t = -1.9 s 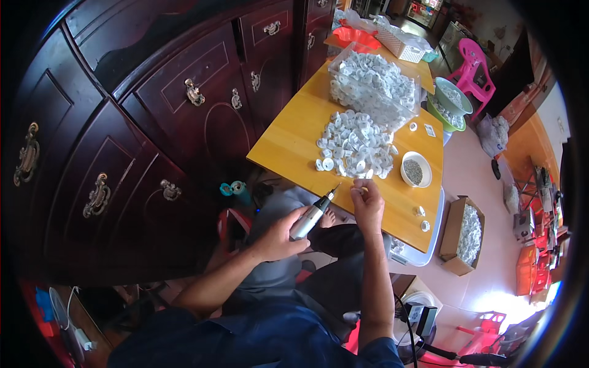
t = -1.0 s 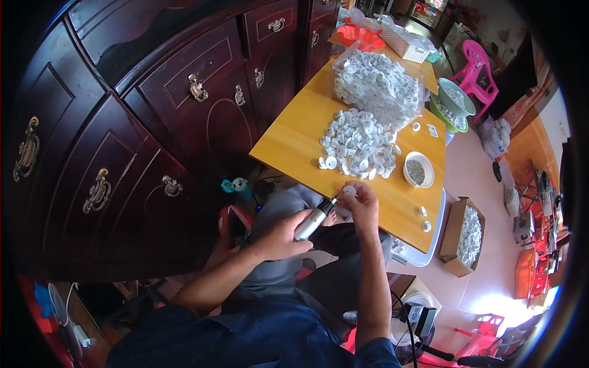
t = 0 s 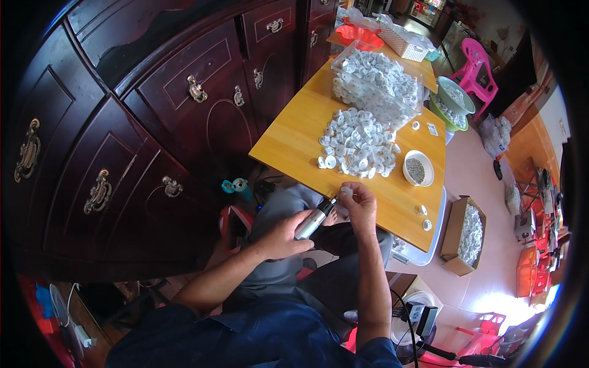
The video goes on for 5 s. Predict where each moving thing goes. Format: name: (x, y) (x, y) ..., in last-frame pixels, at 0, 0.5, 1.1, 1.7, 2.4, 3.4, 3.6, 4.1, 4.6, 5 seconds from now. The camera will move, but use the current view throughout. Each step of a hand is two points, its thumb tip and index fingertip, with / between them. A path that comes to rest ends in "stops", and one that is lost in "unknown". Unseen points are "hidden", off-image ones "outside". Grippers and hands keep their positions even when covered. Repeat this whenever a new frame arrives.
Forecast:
right hand: (342, 193)/(343, 186) (341, 196)/(342, 188) (369, 197)/(369, 192) (414, 163)/(415, 161) (413, 164)/(415, 164) (354, 184)/(352, 183) (352, 187)/(351, 185) (353, 195)/(353, 188) (375, 176)/(376, 166) (372, 175)/(375, 168)

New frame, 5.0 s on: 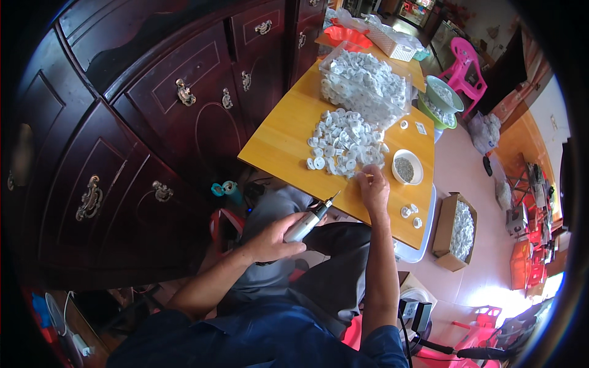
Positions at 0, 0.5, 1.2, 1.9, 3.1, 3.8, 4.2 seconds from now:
white round plastic cap: (368, 172) (345, 192) (336, 195) (336, 196) hidden hidden hidden
right hand: (361, 175)/(364, 168) (342, 192)/(343, 184) (333, 199)/(336, 189) (332, 201)/(336, 190) (404, 165)/(407, 164) (406, 159)/(405, 157) (355, 180)/(354, 178)

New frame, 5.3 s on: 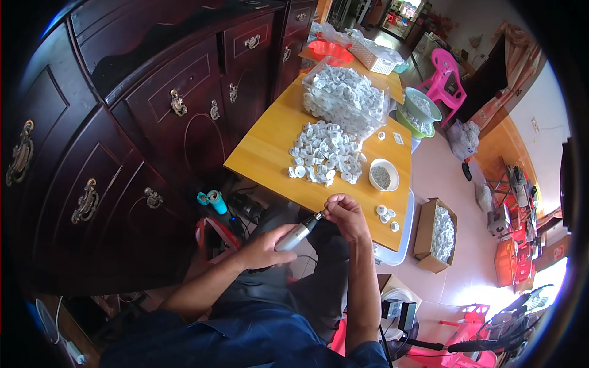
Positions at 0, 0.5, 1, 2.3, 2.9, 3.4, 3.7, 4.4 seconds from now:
silver electric screwdriver: (296, 235) (296, 232) (289, 225) (301, 221) stops
white round plastic cap: hidden hidden (340, 181) (338, 195) (331, 201) stops
left hand: (295, 257)/(301, 227) (293, 254)/(295, 221) (288, 247)/(288, 213) (300, 241)/(301, 212) (296, 246)/(298, 218) (300, 246)/(300, 218) stops
right hand: (330, 204)/(330, 201) (327, 201)/(324, 196) (337, 178)/(337, 181) (337, 193)/(338, 192) (326, 200)/(327, 191) (325, 202)/(326, 193) stops

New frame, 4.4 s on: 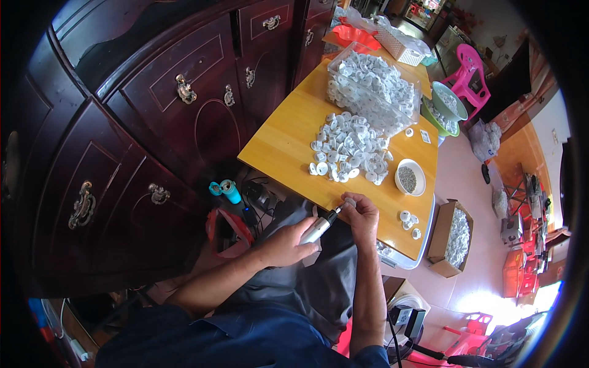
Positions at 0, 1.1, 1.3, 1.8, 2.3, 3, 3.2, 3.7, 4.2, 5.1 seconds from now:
left hand: (316, 246)/(318, 218) (316, 260)/(324, 228) (319, 257)/(324, 227) (316, 254)/(320, 223) (316, 252)/(322, 221) unknown
right hand: (345, 203)/(345, 195) (415, 192)/(417, 187) (404, 175)/(406, 175) (401, 178)/(402, 178) (407, 173)/(408, 171) (352, 188)/(350, 185) (351, 189)/(350, 186) (353, 190)/(352, 187) (353, 189)/(350, 183) (357, 181)/(362, 178)

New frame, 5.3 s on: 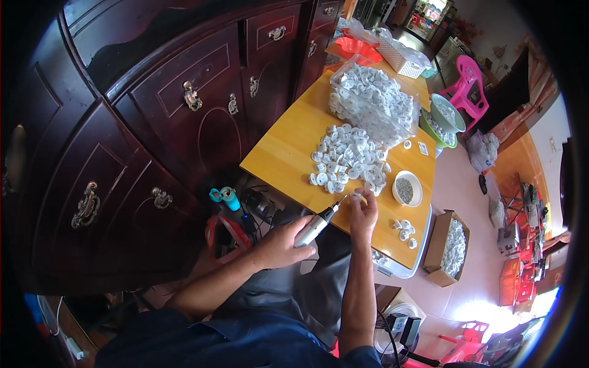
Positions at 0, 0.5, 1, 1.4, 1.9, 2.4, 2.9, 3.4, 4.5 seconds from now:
silver electric screwdriver: (314, 226) (313, 228) (312, 228) (312, 228) (311, 228) (312, 229) (312, 228) (311, 219) (307, 216)
white round plastic cap: (359, 197) (344, 200) (344, 201) (343, 201) (342, 201) (341, 203) (340, 204) hidden hidden
right hand: (352, 196)/(356, 190) (342, 201)/(344, 192) (342, 203)/(344, 194) (339, 204)/(342, 195) (338, 203)/(341, 194) (336, 206)/(339, 196) (337, 206)/(339, 198) (374, 213)/(381, 201) (401, 173)/(401, 166)

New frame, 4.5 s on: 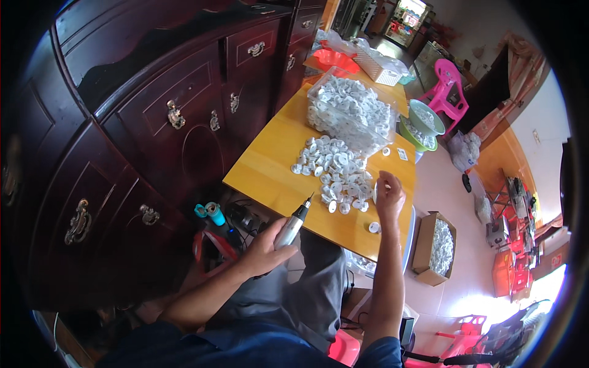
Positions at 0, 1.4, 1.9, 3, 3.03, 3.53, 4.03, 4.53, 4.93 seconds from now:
silver electric screwdriver: (291, 227) (297, 235) (302, 246) (300, 240) (300, 240) (300, 241) (300, 247) stops
white round plastic cap: hidden hidden hidden hidden hidden (349, 212) (338, 220) (334, 221) (332, 223)
left hand: (294, 249)/(293, 223) (298, 257)/(297, 229) (300, 265)/(304, 235) (299, 263)/(301, 235) (299, 262)/(301, 234) (299, 262)/(300, 232) (299, 266)/(301, 236) (298, 266)/(300, 237) unknown
right hand: (381, 180)/(381, 174) (389, 188)/(390, 183) (335, 214)/(336, 211) (349, 211)/(351, 205) (349, 212)/(352, 205) (342, 215)/(349, 208) (334, 220)/(335, 213) (329, 223)/(330, 214) (327, 224)/(329, 215)

